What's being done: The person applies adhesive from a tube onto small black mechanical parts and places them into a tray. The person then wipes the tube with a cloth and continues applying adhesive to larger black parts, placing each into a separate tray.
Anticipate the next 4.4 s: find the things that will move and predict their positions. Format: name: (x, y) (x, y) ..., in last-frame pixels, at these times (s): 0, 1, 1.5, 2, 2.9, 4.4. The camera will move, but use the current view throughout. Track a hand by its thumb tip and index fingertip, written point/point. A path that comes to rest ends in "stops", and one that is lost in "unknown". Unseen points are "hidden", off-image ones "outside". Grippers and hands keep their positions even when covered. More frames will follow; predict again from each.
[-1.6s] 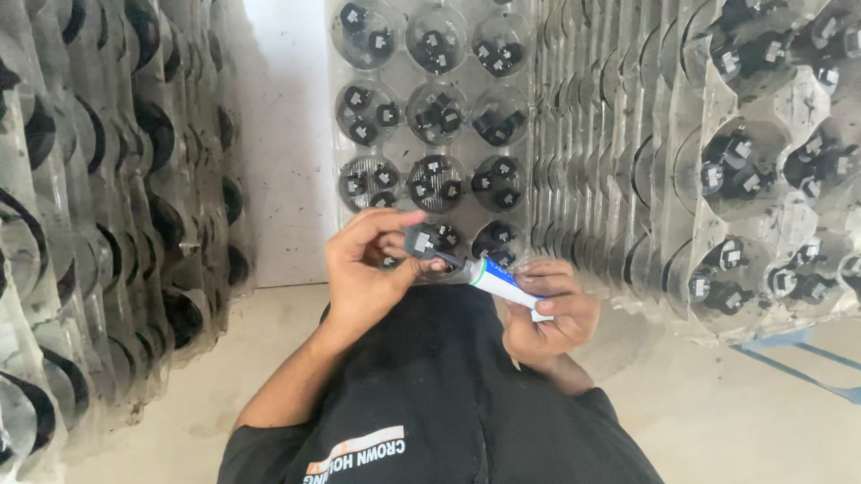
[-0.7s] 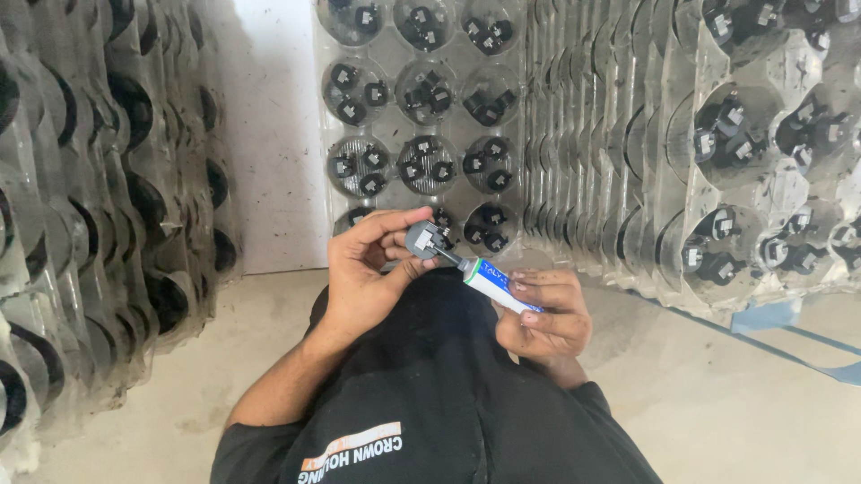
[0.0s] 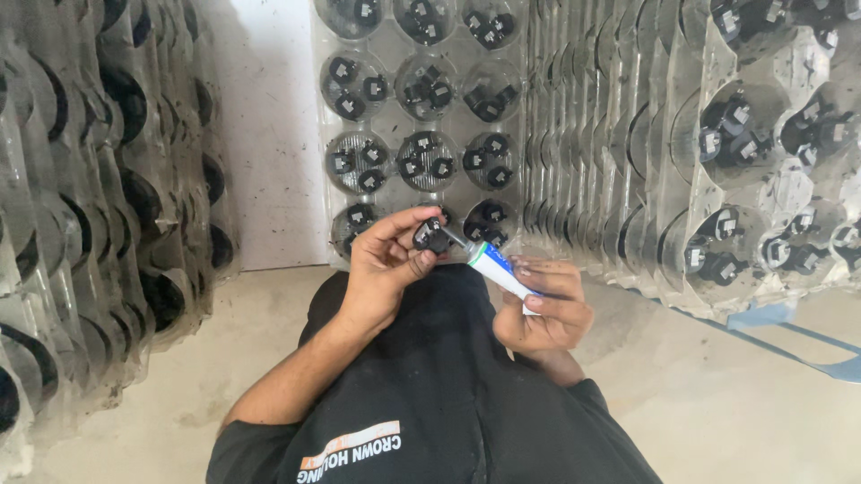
white and blue adhesive tube: (498, 270) (496, 274) (510, 275) (500, 278) (501, 279) (508, 304)
small round black part: (432, 237) (433, 246) (329, 47) (324, 27) (320, 34) hidden
small round black part: (413, 93) (413, 93) (413, 93) (413, 93) (406, 93) (448, 238)
left hand: (433, 255)/(431, 210) (425, 258)/(444, 229) (344, 54)/(320, 35) (342, 25)/(309, 19) (406, 103)/(394, 89) (443, 274)/(440, 228)
right hand: (510, 278)/(539, 297) (504, 276)/(537, 295) (519, 284)/(554, 297) (508, 286)/(540, 296) (509, 286)/(539, 295) (515, 317)/(547, 328)

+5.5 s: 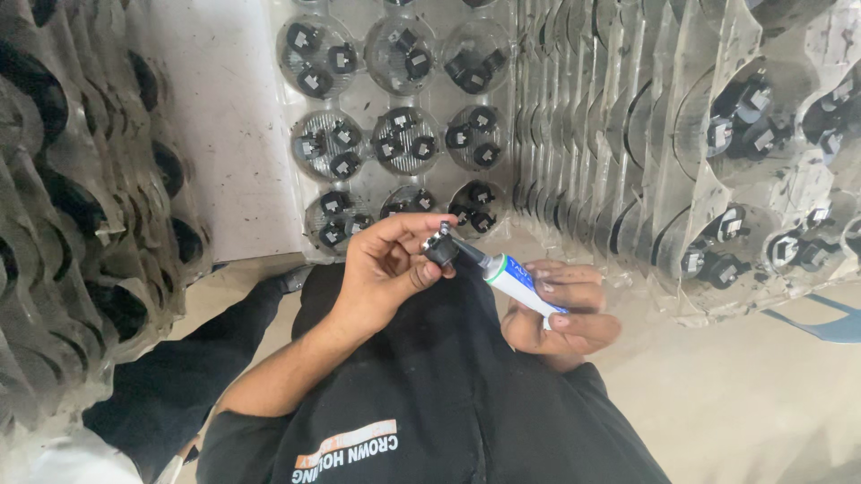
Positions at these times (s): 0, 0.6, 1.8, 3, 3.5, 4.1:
white and blue adhesive tube: (515, 284) (512, 283) (517, 274) (504, 268) (503, 261) (491, 276)
small round black part: (440, 249) (441, 252) (374, 65) hidden (381, 66) (381, 66)
small round black part: (405, 42) (405, 42) (405, 42) (394, 59) (424, 202) (422, 232)
left hand: (440, 270)/(445, 220) (437, 272)/(446, 229) (378, 84)/(360, 54) (393, 73)/(393, 49) (427, 222)/(418, 177) (419, 247)/(418, 202)
right hand: (527, 286)/(568, 310) (524, 283)/(559, 306) (526, 286)/(564, 299) (513, 279)/(547, 290) (511, 265)/(551, 279) (504, 282)/(538, 298)

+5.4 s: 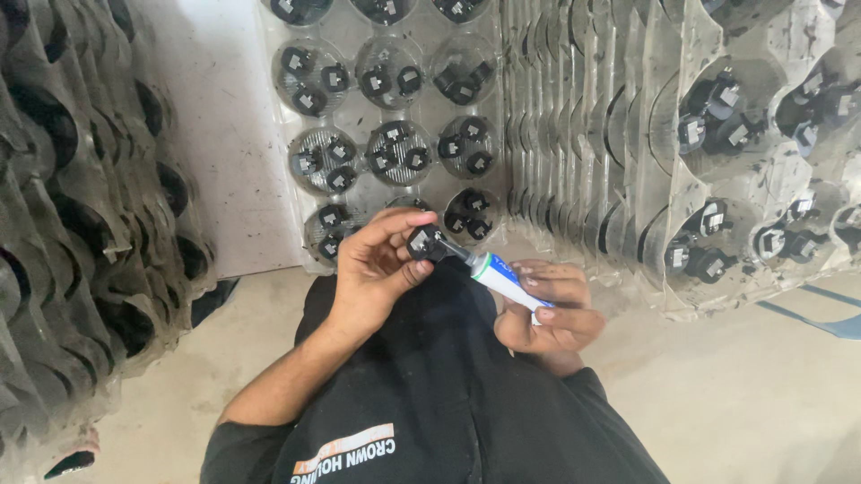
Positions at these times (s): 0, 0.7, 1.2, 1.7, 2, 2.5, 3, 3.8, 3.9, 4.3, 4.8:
white and blue adhesive tube: (503, 281) (501, 279) (501, 274) (512, 273) (505, 276) (509, 264) (502, 261) (496, 273) (496, 272) (491, 282) (497, 281)
small round black part: (426, 243) (435, 252) (419, 239) (368, 45) (368, 52) hidden hidden (386, 51) stops
small round black part: (409, 79) (409, 79) (409, 79) (409, 79) (409, 79) (409, 79) (408, 82) (407, 246) (408, 249) (410, 248) (414, 242)
left hand: (431, 265)/(426, 216) (426, 269)/(438, 231) (405, 253)/(418, 220) (362, 53)/(372, 27) (361, 40)/(378, 42) (397, 96)/(381, 76) (401, 78)/(399, 67) (420, 248)/(405, 213) (418, 249)/(409, 216) (418, 256)/(415, 213) (424, 255)/(419, 209)
right hand: (513, 284)/(552, 304) (510, 280)/(546, 301) (509, 277)/(547, 296) (521, 282)/(555, 294) (514, 282)/(548, 298) (515, 272)/(550, 285) (506, 270)/(541, 279) (504, 273)/(544, 288) (504, 273)/(544, 291) (509, 287)/(538, 306) (514, 284)/(538, 306)

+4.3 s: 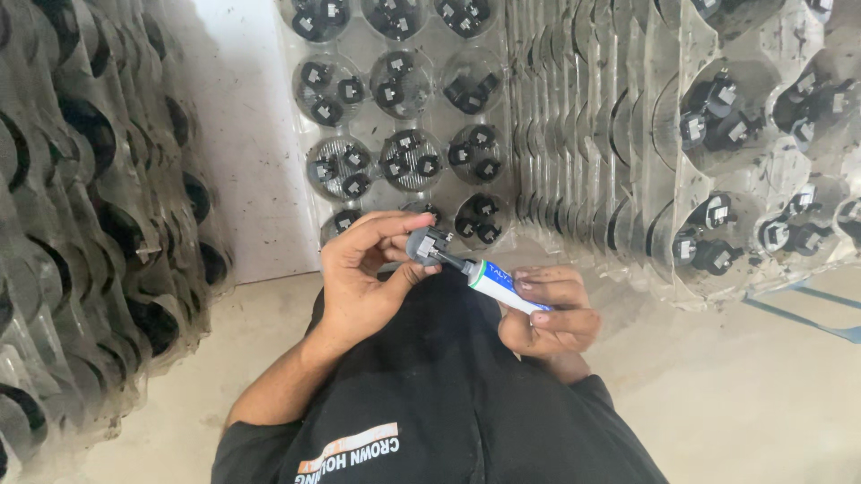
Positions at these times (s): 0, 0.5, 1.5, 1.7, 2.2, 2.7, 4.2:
white and blue adhesive tube: (500, 288) (506, 287) (511, 284) (509, 283) (519, 279) (531, 282) (497, 268)
small round black part: (425, 246) (428, 242) (444, 254) (440, 252) (432, 232) (410, 99) (420, 99)
left hand: (428, 262)/(425, 219) (434, 262)/(429, 216) (444, 272)/(455, 231) (433, 273)/(445, 232) (425, 256)/(427, 214) (396, 117)/(397, 88) outside
right hand: (519, 293)/(548, 310) (523, 290)/(548, 310) (523, 279)/(558, 306) (520, 279)/(556, 304) (531, 283)/(571, 299) (538, 291)/(574, 304) (505, 275)/(532, 281)

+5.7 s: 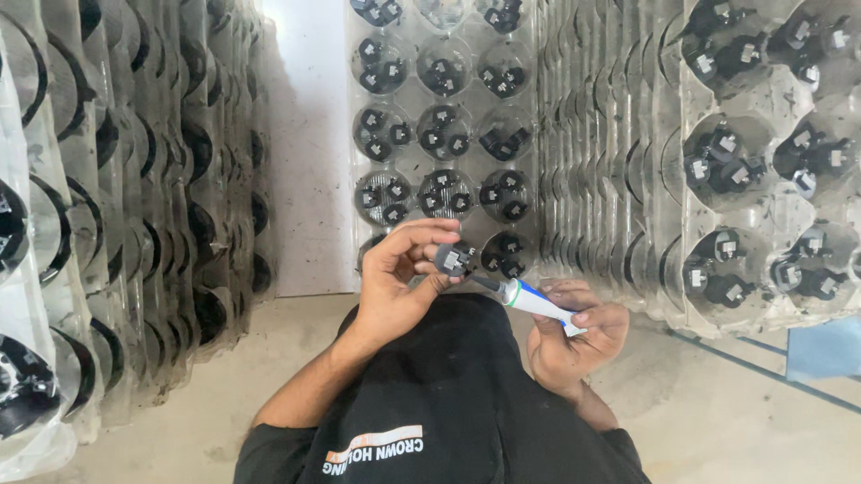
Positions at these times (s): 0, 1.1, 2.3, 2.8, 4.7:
white and blue adhesive tube: (537, 304) (523, 325) (530, 319) (525, 318) (498, 305)
small round black part: (453, 259) (450, 271) (459, 274) (463, 284) hidden
left hand: (450, 272)/(451, 239) (452, 289)/(455, 246) (461, 293)/(463, 248) (458, 296)/(474, 264) unknown
right hand: (535, 309)/(580, 315) (531, 324)/(569, 349) (541, 323)/(578, 347) (537, 319)/(571, 344) (504, 314)/(531, 322)

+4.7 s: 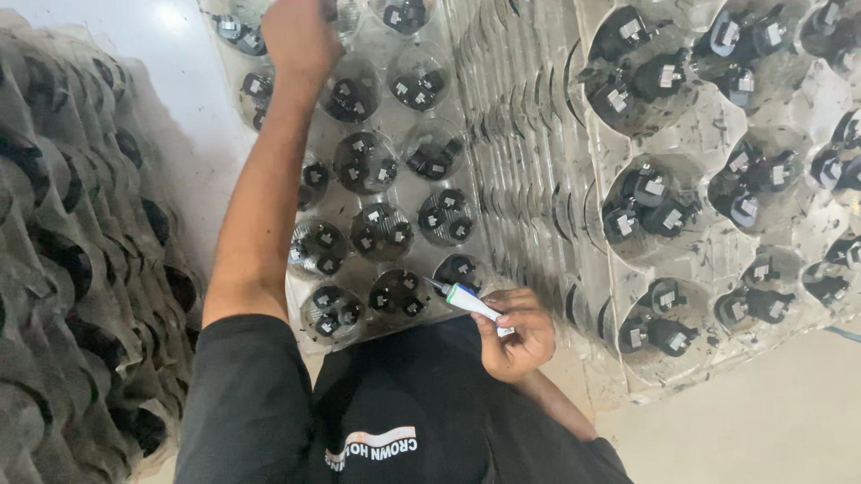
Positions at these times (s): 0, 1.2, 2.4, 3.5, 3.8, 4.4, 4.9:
white and blue adhesive tube: (471, 304) (485, 296) (497, 328) (501, 327) (498, 323) (500, 316) (482, 318)
small round black part: hidden (372, 252) (421, 284) (431, 304) (431, 301) (342, 158) (348, 56)
right hand: (479, 310)/(506, 316) (485, 301)/(525, 303) (507, 331)/(536, 354) (512, 324)/(545, 352) (506, 321)/(540, 348) (502, 321)/(539, 340) (488, 323)/(518, 337)

